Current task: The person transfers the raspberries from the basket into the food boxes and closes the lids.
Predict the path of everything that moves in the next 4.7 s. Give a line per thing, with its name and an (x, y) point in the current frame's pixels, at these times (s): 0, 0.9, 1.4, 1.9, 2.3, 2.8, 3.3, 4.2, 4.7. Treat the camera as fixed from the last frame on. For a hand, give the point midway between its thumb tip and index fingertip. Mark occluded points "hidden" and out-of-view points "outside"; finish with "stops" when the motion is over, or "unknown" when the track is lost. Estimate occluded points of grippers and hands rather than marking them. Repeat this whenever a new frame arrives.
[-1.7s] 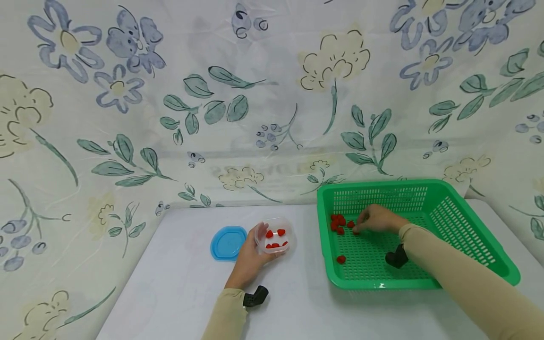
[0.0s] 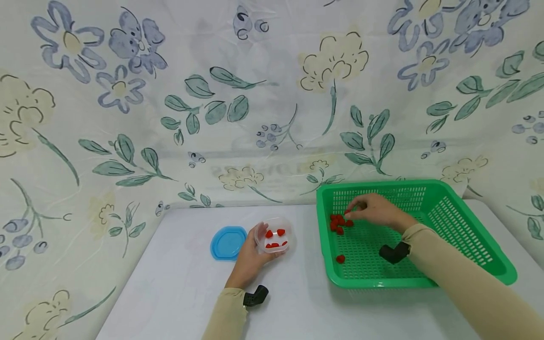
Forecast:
red raspberry: (347, 215) (326, 213) (308, 221) (291, 226) (279, 228) (271, 234) (278, 231) (280, 233) (285, 238)
right hand: (330, 214) (310, 214) (294, 223) (276, 227) (265, 229) (256, 232) (264, 231) (261, 231) (257, 229)

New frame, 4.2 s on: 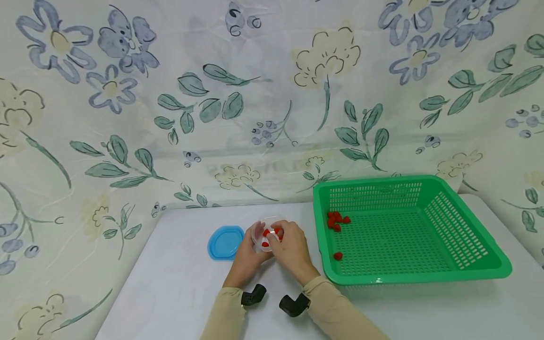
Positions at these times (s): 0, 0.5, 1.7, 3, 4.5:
right hand: (258, 229) (253, 228) (286, 205) (326, 205) (332, 224)

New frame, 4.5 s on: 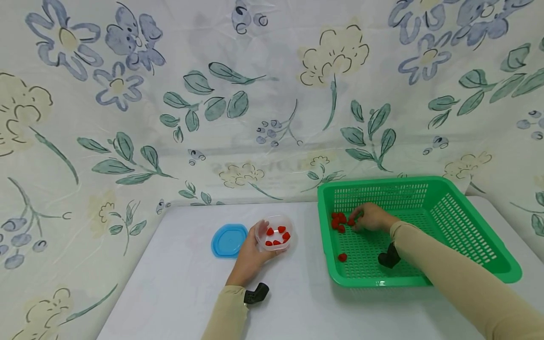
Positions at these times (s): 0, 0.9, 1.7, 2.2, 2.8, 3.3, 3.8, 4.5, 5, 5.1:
red raspberry: (351, 222) (349, 211) (341, 205) (338, 209) (321, 217) (301, 223) (281, 229) (272, 231) (278, 229) (279, 229)
right hand: (336, 224) (333, 212) (325, 208) (323, 210) (306, 220) (286, 226) (266, 232) (259, 230) (265, 229) (266, 229)

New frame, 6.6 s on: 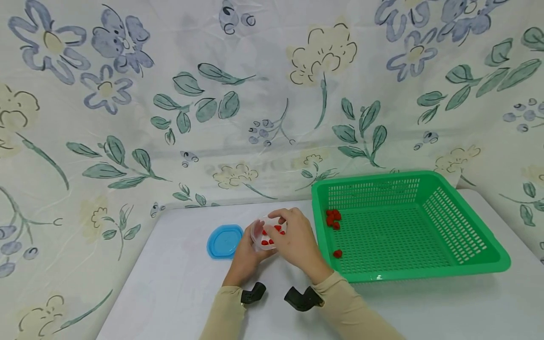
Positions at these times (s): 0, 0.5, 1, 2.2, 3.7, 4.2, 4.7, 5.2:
red raspberry: (337, 217) (337, 217) (337, 217) (337, 217) (337, 217) (338, 211) (337, 204) (333, 203)
right hand: (254, 221) (270, 209) (288, 199) (318, 196) (323, 216) (323, 211) (320, 207) (317, 205)

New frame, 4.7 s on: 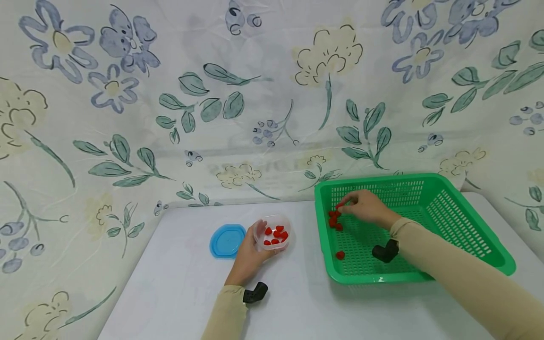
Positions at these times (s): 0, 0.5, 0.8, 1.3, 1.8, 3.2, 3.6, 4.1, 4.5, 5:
red raspberry: (340, 205) (336, 204) (334, 207) (324, 217) (310, 225) (275, 232) (275, 230) (277, 228) stops
right hand: (323, 208) (320, 206) (318, 209) (309, 219) (296, 227) (260, 233) (262, 230) stops

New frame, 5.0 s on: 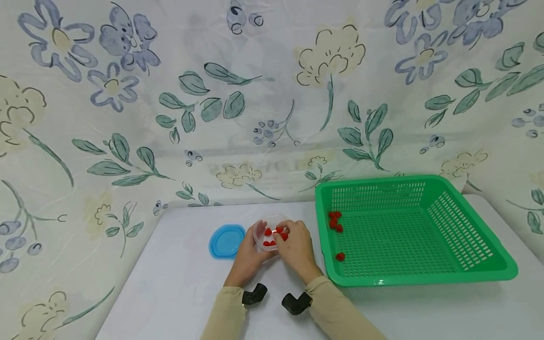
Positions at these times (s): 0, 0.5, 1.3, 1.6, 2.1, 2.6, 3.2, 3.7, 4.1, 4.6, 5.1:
right hand: (263, 229) (257, 227) (270, 214) (285, 206) (303, 198) (316, 196) (323, 200) (323, 208) (324, 213) stops

